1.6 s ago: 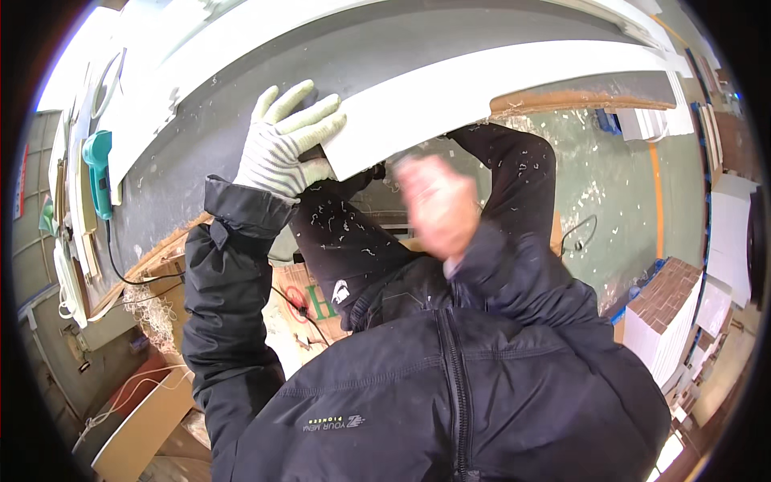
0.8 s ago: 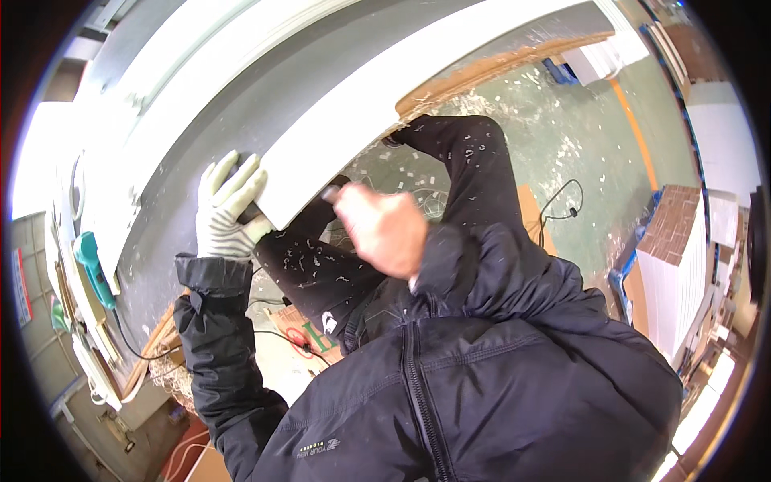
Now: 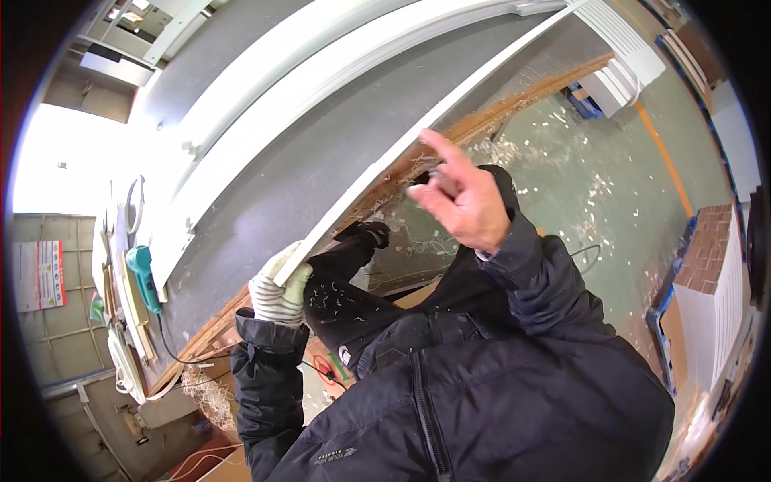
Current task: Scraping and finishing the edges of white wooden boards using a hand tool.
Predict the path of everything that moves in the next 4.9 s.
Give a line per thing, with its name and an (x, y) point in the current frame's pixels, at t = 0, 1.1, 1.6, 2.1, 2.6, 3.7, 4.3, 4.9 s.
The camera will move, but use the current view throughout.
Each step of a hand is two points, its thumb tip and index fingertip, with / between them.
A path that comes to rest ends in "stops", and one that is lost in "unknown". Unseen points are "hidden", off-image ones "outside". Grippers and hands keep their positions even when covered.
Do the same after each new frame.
long white notched board: (419, 128) (437, 148) (429, 167) (420, 166) (424, 171) (414, 197) (424, 193) (440, 174)
small metal hand scraper: (441, 182) (440, 150) (393, 196) (380, 194) (377, 200) (302, 339) (419, 158) (315, 290)
left hand: (307, 268)/(299, 248) (301, 279)/(310, 267) (317, 279)/(335, 277) (325, 278)/(343, 275) (333, 283)/(348, 274) (339, 287)/(351, 263) (346, 306)/(345, 285) (346, 312)/(338, 285)
right hand: (415, 192)/(422, 137) (441, 169)/(449, 132) (410, 219)/(408, 192) (387, 224)/(389, 197) (397, 231)/(377, 202) (332, 337)/(319, 328) (426, 179)/(429, 151) (338, 307)/(324, 283)

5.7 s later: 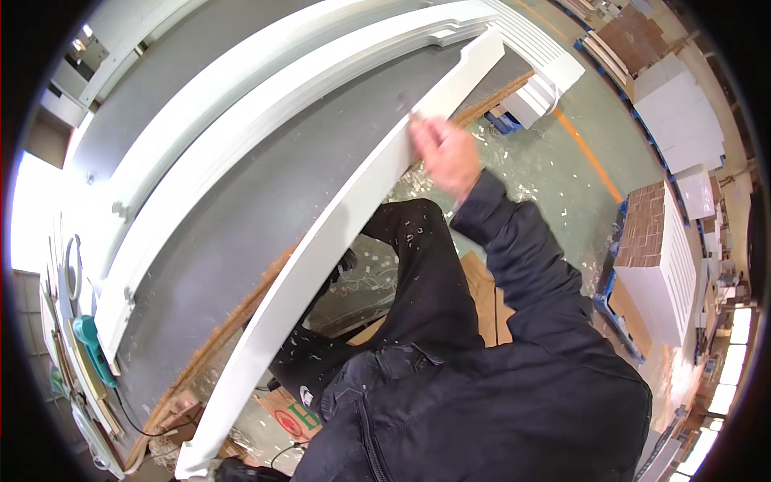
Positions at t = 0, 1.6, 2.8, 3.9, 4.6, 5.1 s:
long white notched board: (349, 211) (320, 222) (297, 213) (292, 143) (253, 92) (337, 45)
long white notched board: (211, 87) (211, 87) (211, 87) (211, 87) (211, 87) (289, 21)
small metal hand scraper: (411, 114) (355, 155) (489, 84) (445, 66) (399, 86) (387, 93)
left hand: (191, 421)/(180, 400) (177, 404)/(196, 393) (128, 372)/(140, 352) (109, 360)/(109, 327) (203, 192)/(169, 182) (181, 141)/(161, 136)
right hand: (412, 127)/(419, 140) (360, 163)/(372, 164) (480, 87)/(469, 93) (426, 67)/(422, 80) (382, 95)/(386, 98) (379, 102)/(383, 101)

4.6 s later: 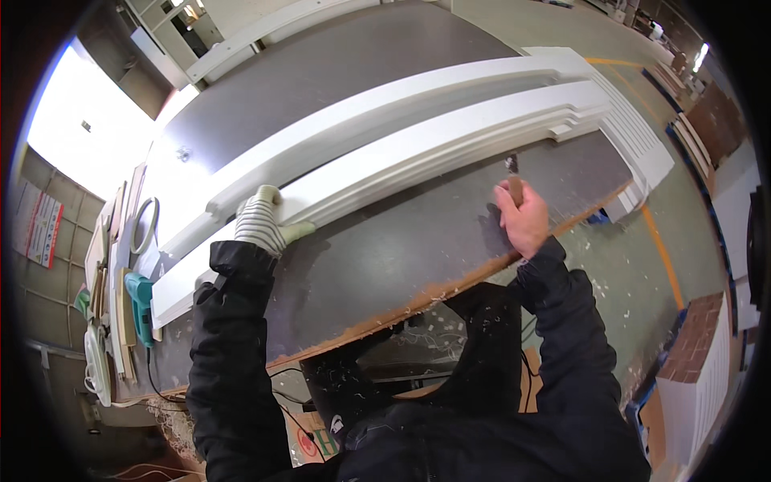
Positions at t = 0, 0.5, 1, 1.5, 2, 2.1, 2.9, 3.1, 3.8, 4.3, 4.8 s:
long white notched board: (379, 154) (467, 129) stops
long white notched board: (349, 111) (415, 88) (438, 130) (508, 227) (524, 226) (518, 224) (515, 233) (508, 235) (506, 248) (504, 252) (499, 254)
small metal hand scraper: (514, 181) (502, 184) (542, 214) (574, 243) (624, 203) (617, 200) (600, 211) (544, 249) (563, 225) (563, 231) (551, 232)
left hand: (308, 228)/(275, 205) (293, 164)/(273, 152) (251, 274)/(231, 236) (365, 307)/(359, 267) (356, 319)/(358, 288) (352, 320)/(355, 289) (354, 318)/(361, 288) (355, 317)/(362, 288) (366, 321)/(374, 290) (371, 321)/(374, 290) (373, 323)/(375, 290)
right hand: (497, 187)/(499, 189) (494, 194)/(496, 191) (526, 213)/(517, 212) (573, 253)/(567, 251) (621, 206)/(616, 221) (616, 208)/(612, 223) (597, 220)/(587, 235) (571, 239)/(562, 251) (554, 242)/(558, 243) (559, 245)/(563, 245) (550, 256)/(556, 241)

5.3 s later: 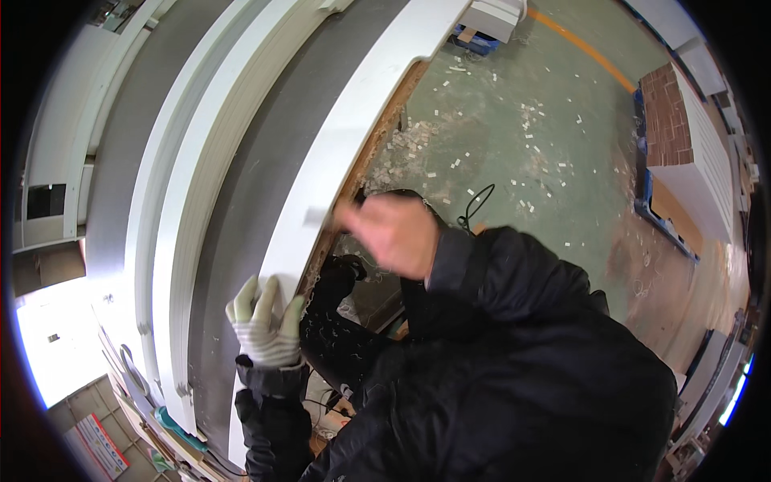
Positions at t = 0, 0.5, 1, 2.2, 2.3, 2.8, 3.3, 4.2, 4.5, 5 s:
long white notched board: (308, 199) (308, 220) (302, 225) (298, 231) (293, 237) (290, 238) (297, 204) (296, 238) (292, 223) (336, 257)
small metal hand scraper: (328, 221) (348, 182) (337, 198) (306, 294) (301, 332) (300, 325) (327, 276) (308, 375) (324, 387) (334, 348)
left hand: (301, 304)/(269, 280) (293, 336)/(262, 314) (296, 331)/(261, 309) (290, 369)/(253, 349) (290, 365)/(253, 344) (294, 366)/(254, 340) (312, 343)/(263, 307) (274, 354)/(265, 335) (279, 351)/(262, 330) (367, 428)/(321, 413)
right hand: (364, 229)/(344, 211) (360, 191)/(371, 197) (348, 210)/(355, 208) (317, 303)/(324, 292) (312, 332)/(317, 319) (316, 325)/(318, 320) (337, 293)/(342, 285) (319, 382)/(318, 371) (339, 399)/(328, 383) (412, 160)/(330, 167)

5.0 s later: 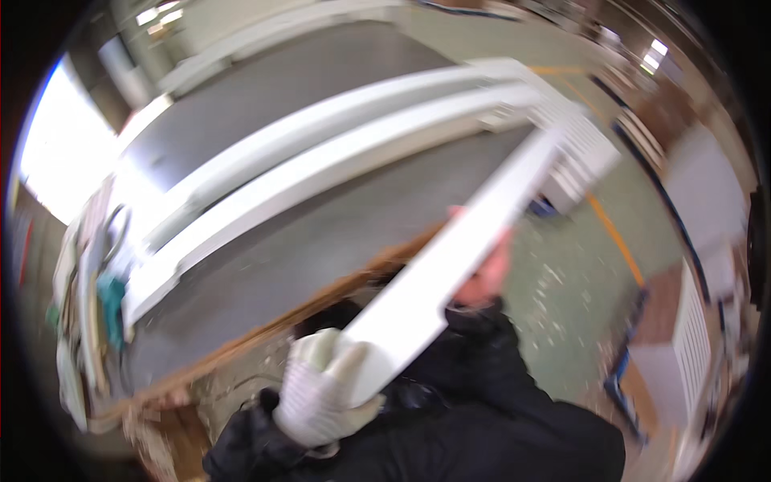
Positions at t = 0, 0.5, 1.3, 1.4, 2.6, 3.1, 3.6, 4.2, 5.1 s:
long white notched board: (464, 241) (261, 212) (412, 216) (408, 219) (393, 224) (415, 222) (418, 223) (414, 224) (408, 230)
small metal hand scraper: (400, 308) (494, 237) (500, 222) (530, 218) (537, 184) (467, 222) (496, 211) (519, 209) (483, 212)
left hand: (369, 397)/(366, 345) (225, 271)/(282, 261) (334, 284)/(328, 251) (327, 286)/(320, 253) (312, 293)/(308, 261) (342, 290)/(340, 256) (346, 290)/(345, 253) (345, 290)/(346, 253) (357, 285)/(354, 246)
right hand: (513, 227)/(471, 203) (474, 252)/(466, 200) (491, 238)/(493, 232) (517, 225)/(513, 236) (541, 188)/(528, 218) (475, 230)/(468, 250) (488, 226)/(493, 216) (521, 223)/(524, 208) (480, 242)/(473, 223)

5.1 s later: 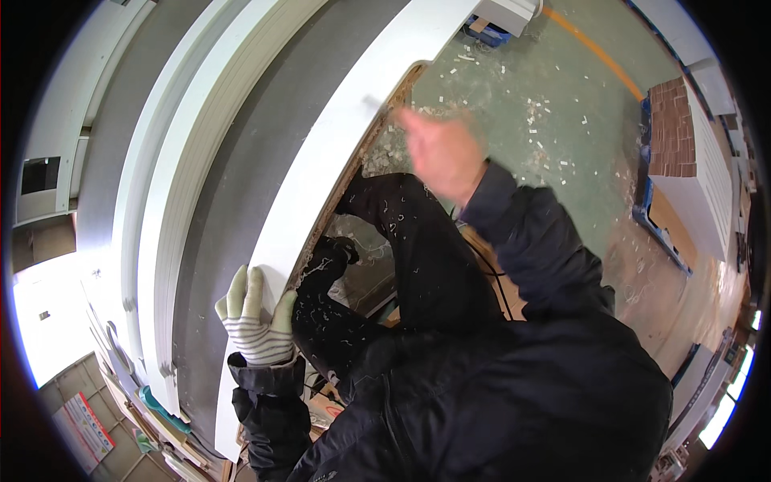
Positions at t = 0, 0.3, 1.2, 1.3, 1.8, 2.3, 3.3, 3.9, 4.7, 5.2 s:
long white notched board: (304, 193) (301, 196) (305, 176) (300, 181) (303, 196) (297, 208) (287, 210) (285, 197) (271, 228) (308, 143)
small metal hand scraper: (385, 110) (377, 124) (306, 279) (311, 283) (311, 276) (325, 238) (327, 311) (322, 262) (362, 196) (393, 147)
left hand: (289, 293)/(254, 267) (290, 309)/(240, 277) (282, 324)/(244, 304) (295, 310)/(249, 280) (290, 326)/(244, 297) (297, 353)/(242, 317) (290, 344)/(248, 314) (266, 326)/(254, 303) (256, 318)/(252, 297) (284, 322)/(239, 290)
right hand: (402, 152)/(380, 131) (398, 139)/(379, 125) (343, 282)/(337, 280) (336, 285)/(325, 281) (337, 282)/(322, 275) (340, 243)/(326, 236) (354, 290)/(332, 304) (343, 273)/(322, 255) (332, 361)/(308, 361) (374, 181)/(368, 183)

